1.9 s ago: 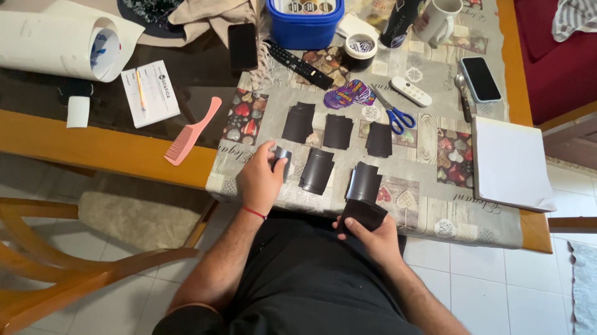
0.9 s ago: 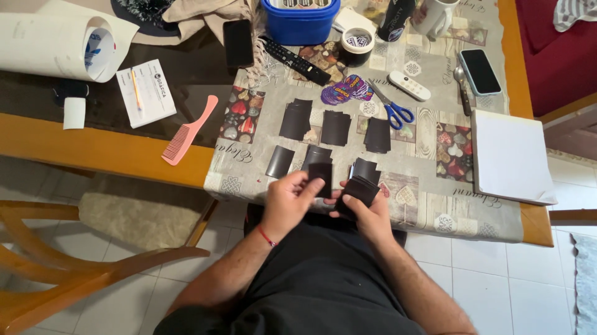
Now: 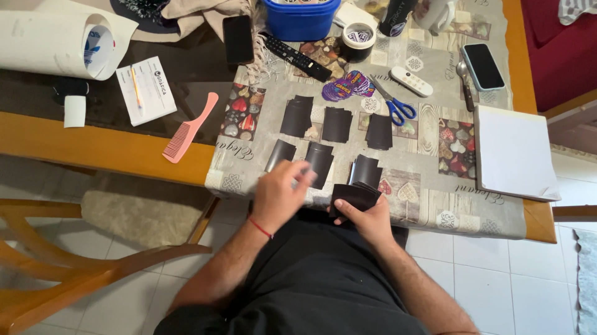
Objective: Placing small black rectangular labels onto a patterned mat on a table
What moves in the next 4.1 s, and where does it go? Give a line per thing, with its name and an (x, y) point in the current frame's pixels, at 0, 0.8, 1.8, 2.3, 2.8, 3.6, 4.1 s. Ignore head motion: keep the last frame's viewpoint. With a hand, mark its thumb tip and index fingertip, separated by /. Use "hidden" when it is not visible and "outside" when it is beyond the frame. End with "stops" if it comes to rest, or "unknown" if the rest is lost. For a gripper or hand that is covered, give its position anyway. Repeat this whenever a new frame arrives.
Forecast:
black rectangular label: hidden hidden hidden (298, 159) (284, 156) (281, 158) hidden
black rectangular label: hidden hidden hidden hidden hidden (331, 193) (285, 155)
left hand: (313, 178)/(309, 169) (274, 155)/(275, 156) (341, 202)/(340, 197) (293, 156)/(288, 150) (281, 153)/(277, 144) (325, 188)/(323, 192) (282, 151)/(277, 146)

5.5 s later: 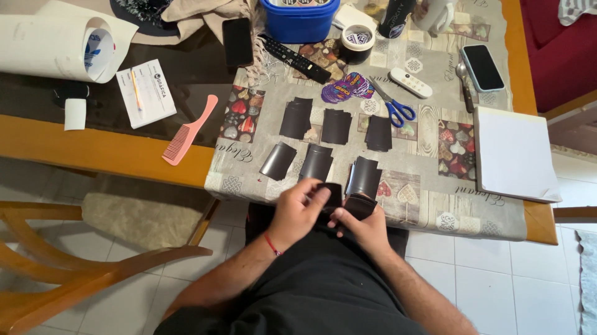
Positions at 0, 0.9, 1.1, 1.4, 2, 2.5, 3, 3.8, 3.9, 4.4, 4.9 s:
black rectangular label: (330, 196) (282, 157) (281, 158) (277, 160) (277, 160) hidden hidden hidden hidden hidden hidden
black rectangular label: hidden hidden hidden hidden (312, 174) (284, 159) (277, 158) (277, 158) hidden hidden hidden
black rectangular label: hidden hidden hidden hidden hidden hidden hidden (311, 174) (297, 167) (284, 160) (277, 160)
left hand: (325, 189)/(325, 189) (283, 157)/(272, 147) (286, 156)/(274, 147) (332, 199)/(323, 189) (306, 171)/(302, 174) (282, 158)/(275, 150) (316, 179)/(310, 174) (302, 168)/(302, 166) (289, 159)/(288, 154) (277, 156)/(274, 147) (311, 180)/(307, 174)

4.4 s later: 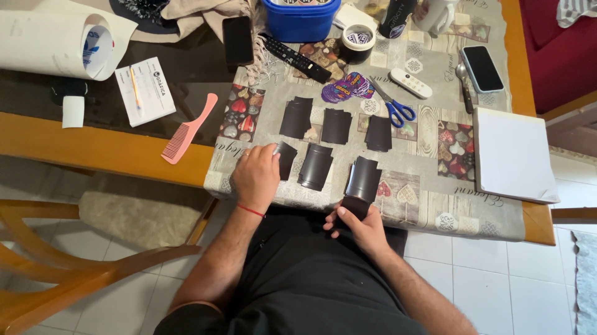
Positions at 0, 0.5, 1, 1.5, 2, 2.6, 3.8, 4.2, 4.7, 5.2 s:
stack of black labels: (354, 208) (353, 206) (356, 208) (352, 209) (354, 208) (363, 209) (378, 213) (419, 213) (405, 211) (401, 212)
black rectangular label: hidden hidden hidden hidden hidden (338, 183) (316, 166) stops
left hand: (277, 155)/(274, 146) (312, 179)/(308, 173) (340, 207)/(336, 204) (284, 155)/(279, 147) (303, 168)/(299, 162) (333, 176)/(328, 175) (368, 200)/(366, 197) (372, 176)/(370, 173) (365, 175)/(362, 170) (390, 200)/(388, 197)
right hand: (338, 210)/(334, 210) (338, 209)/(334, 205) (333, 213)/(339, 212) (340, 211)/(332, 207) (335, 211)/(333, 209) (347, 207)/(343, 209) (355, 209)/(359, 211) (413, 206)/(403, 203) (391, 206)/(387, 200) (375, 209)/(379, 209)

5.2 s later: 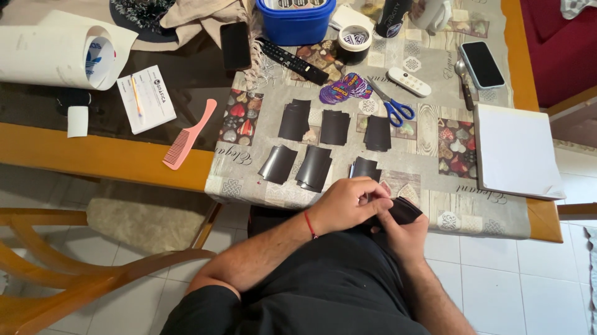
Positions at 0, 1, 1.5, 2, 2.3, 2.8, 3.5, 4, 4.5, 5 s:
stack of black labels: (402, 211) (381, 215) (383, 213) (393, 213) (394, 216) (387, 213) (402, 210) (394, 212) stops
black rectangular label: hidden hidden hidden hidden (371, 167) (340, 130) (332, 130) stops
left hand: (388, 200)/(387, 196) (296, 114)/(291, 107) (354, 169)/(354, 162) (378, 205)/(375, 201) (370, 156)/(370, 147) (338, 123)/(337, 115) (396, 194)/(395, 189) (392, 130)/(393, 123) (410, 164)/(404, 154) (350, 189)/(346, 181)
right hand: (375, 209)/(379, 209) (362, 216)/(360, 210) (360, 212)/(365, 214) (368, 210)/(372, 210) (378, 210)/(374, 209) (371, 211)/(368, 204) (383, 205)/(388, 207) (385, 210)/(378, 199) (375, 206)/(378, 204) (376, 209)/(373, 205)

